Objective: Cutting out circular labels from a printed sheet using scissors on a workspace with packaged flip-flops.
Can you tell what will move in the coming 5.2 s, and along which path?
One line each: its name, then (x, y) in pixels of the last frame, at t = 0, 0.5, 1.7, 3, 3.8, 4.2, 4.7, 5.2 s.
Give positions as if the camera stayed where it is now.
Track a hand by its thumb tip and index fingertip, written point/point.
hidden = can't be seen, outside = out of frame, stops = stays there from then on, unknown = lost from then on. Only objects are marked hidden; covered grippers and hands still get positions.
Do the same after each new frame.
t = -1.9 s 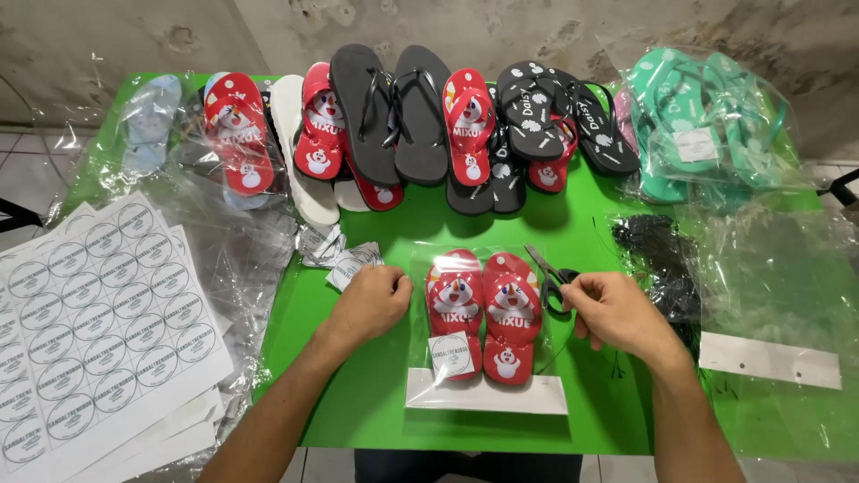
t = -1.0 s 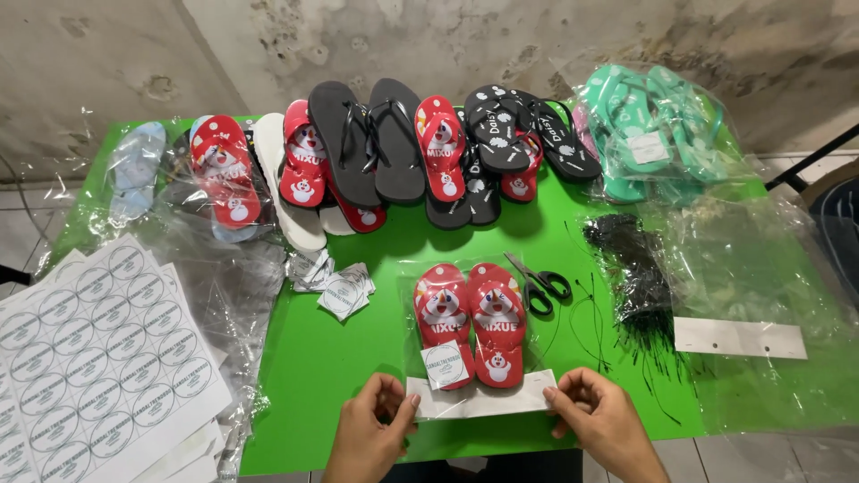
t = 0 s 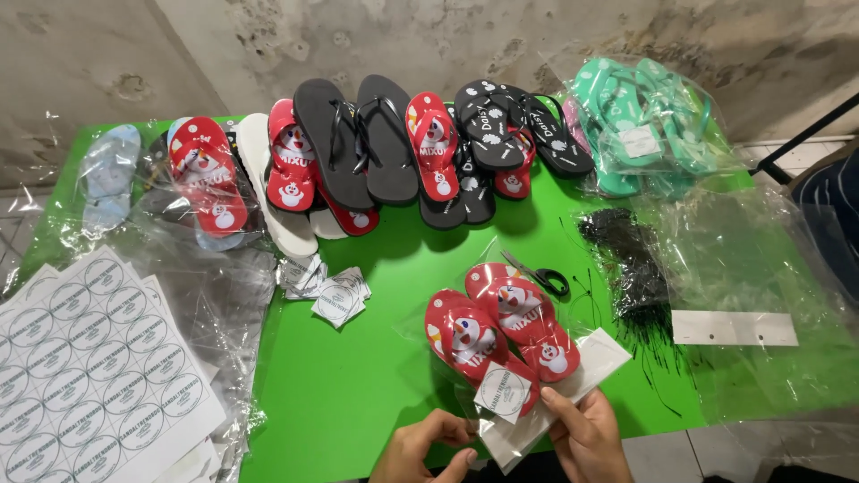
bagged pair of red flip-flops: (509, 346) (725, 156) (658, 93) stops
black-handled scissors: (538, 278) (538, 278) (538, 278) (533, 288) (539, 299) (539, 299) (545, 298) (550, 265)
printed sheet of round labels: (81, 378) (81, 378) (81, 378) (63, 417) (70, 394) outside (467, 280) (481, 313)
left hand: (473, 453)/(464, 441) (448, 432)/(448, 423) (446, 429)/(448, 420) (238, 399)/(193, 383) (127, 408)/(121, 417) (225, 420)/(217, 412) (463, 373)/(461, 372) (526, 467)/(508, 416)
right hand: (545, 390)/(544, 363) (757, 217)/(772, 181) (714, 140)/(754, 127) (533, 312)/(548, 294) (540, 318)/(543, 291) (540, 319)/(543, 292) (543, 312)/(544, 290) (547, 276)/(550, 253)

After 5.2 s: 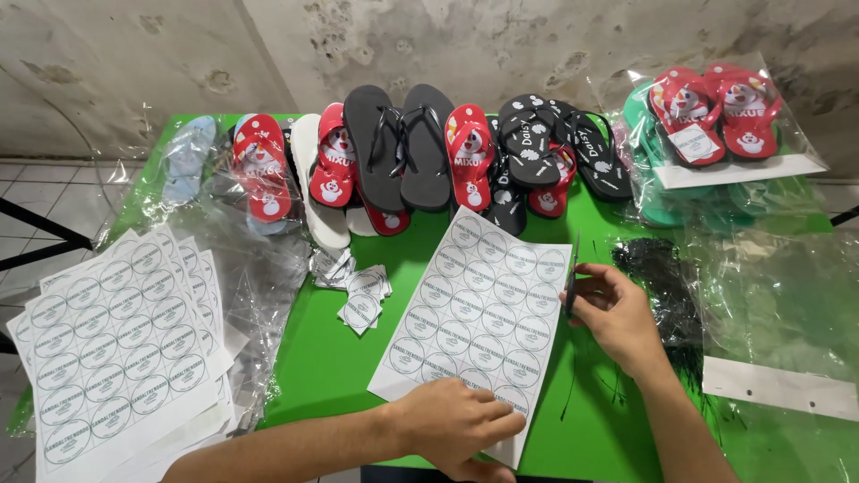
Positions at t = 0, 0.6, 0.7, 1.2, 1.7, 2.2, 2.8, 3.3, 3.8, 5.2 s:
black-handled scissors: (572, 286) (572, 276) (571, 273) (578, 265) (564, 279) (608, 259) (597, 259) (576, 268) (564, 277) (617, 259)
printed sheet of round labels: (476, 322) (465, 329) (462, 329) (471, 288) (442, 233) (472, 261) (477, 303) (460, 347) (468, 366) (442, 373)
left hand: outside/(504, 431) (447, 289)/(433, 252) (443, 284)/(432, 250) (408, 248)/(397, 228) (369, 246)/(365, 237) (409, 320)/(427, 253) (395, 249)/(447, 277) (437, 276)/(462, 297) (416, 331)/(470, 320) (491, 292)/(476, 289)
right hand: (565, 297)/(574, 274) (559, 287)/(577, 264) (556, 287)/(575, 263) (567, 274)/(578, 254) (549, 299)/(562, 265) (586, 266)/(616, 249) (574, 273)/(603, 251) (559, 283)/(582, 258) (545, 295)/(567, 262) (601, 276)/(616, 249)

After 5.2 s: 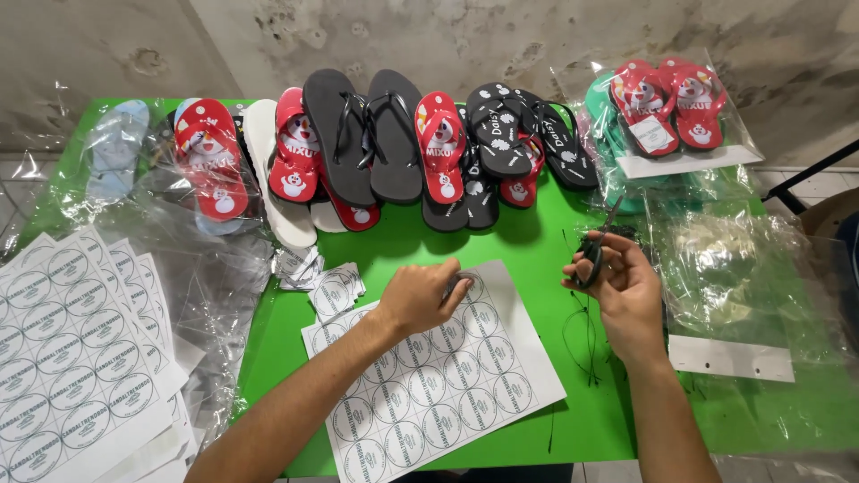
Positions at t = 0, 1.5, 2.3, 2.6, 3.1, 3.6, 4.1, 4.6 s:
black-handled scissors: (596, 248) (593, 384) (582, 426) (583, 446) (577, 424) (570, 417) (566, 415) (564, 414)
printed sheet of round labels: (427, 373) (419, 358) (417, 366) (422, 362) (422, 354) stops
left hand: (469, 285)/(453, 283) (437, 251)/(421, 276) (453, 265)/(440, 278) (452, 259)/(432, 276) (446, 250)/(429, 265) stops
right hand: (580, 266)/(592, 238) (586, 402)/(581, 368) (576, 448)/(577, 418) (574, 468)/(579, 449) (574, 445)/(578, 425) (565, 438)/(569, 422) (562, 432)/(564, 415) (561, 432)/(563, 415)

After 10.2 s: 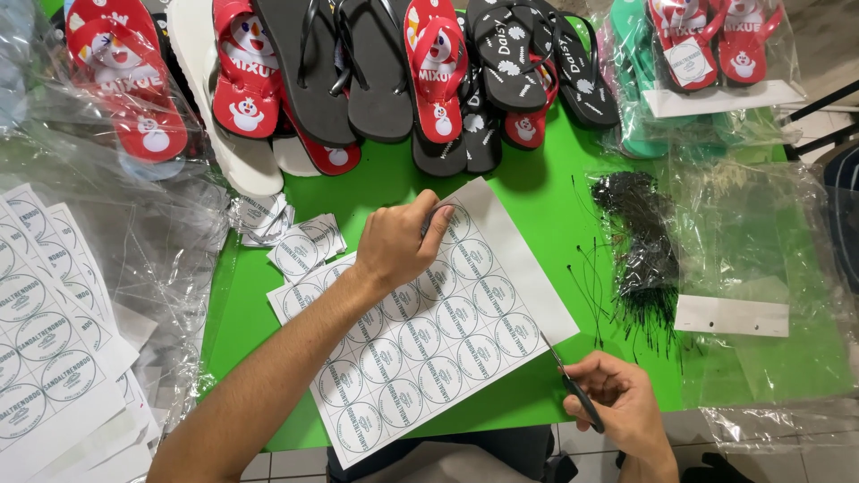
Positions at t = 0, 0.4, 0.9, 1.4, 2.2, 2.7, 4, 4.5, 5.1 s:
right hand: (565, 399)/(565, 378) (566, 400)/(566, 378) (567, 399)/(566, 379) (564, 400)/(566, 379) (564, 398)/(565, 377) (562, 397)/(564, 378) (556, 406)/(560, 375) (546, 407)/(551, 380) (547, 403)/(550, 376)

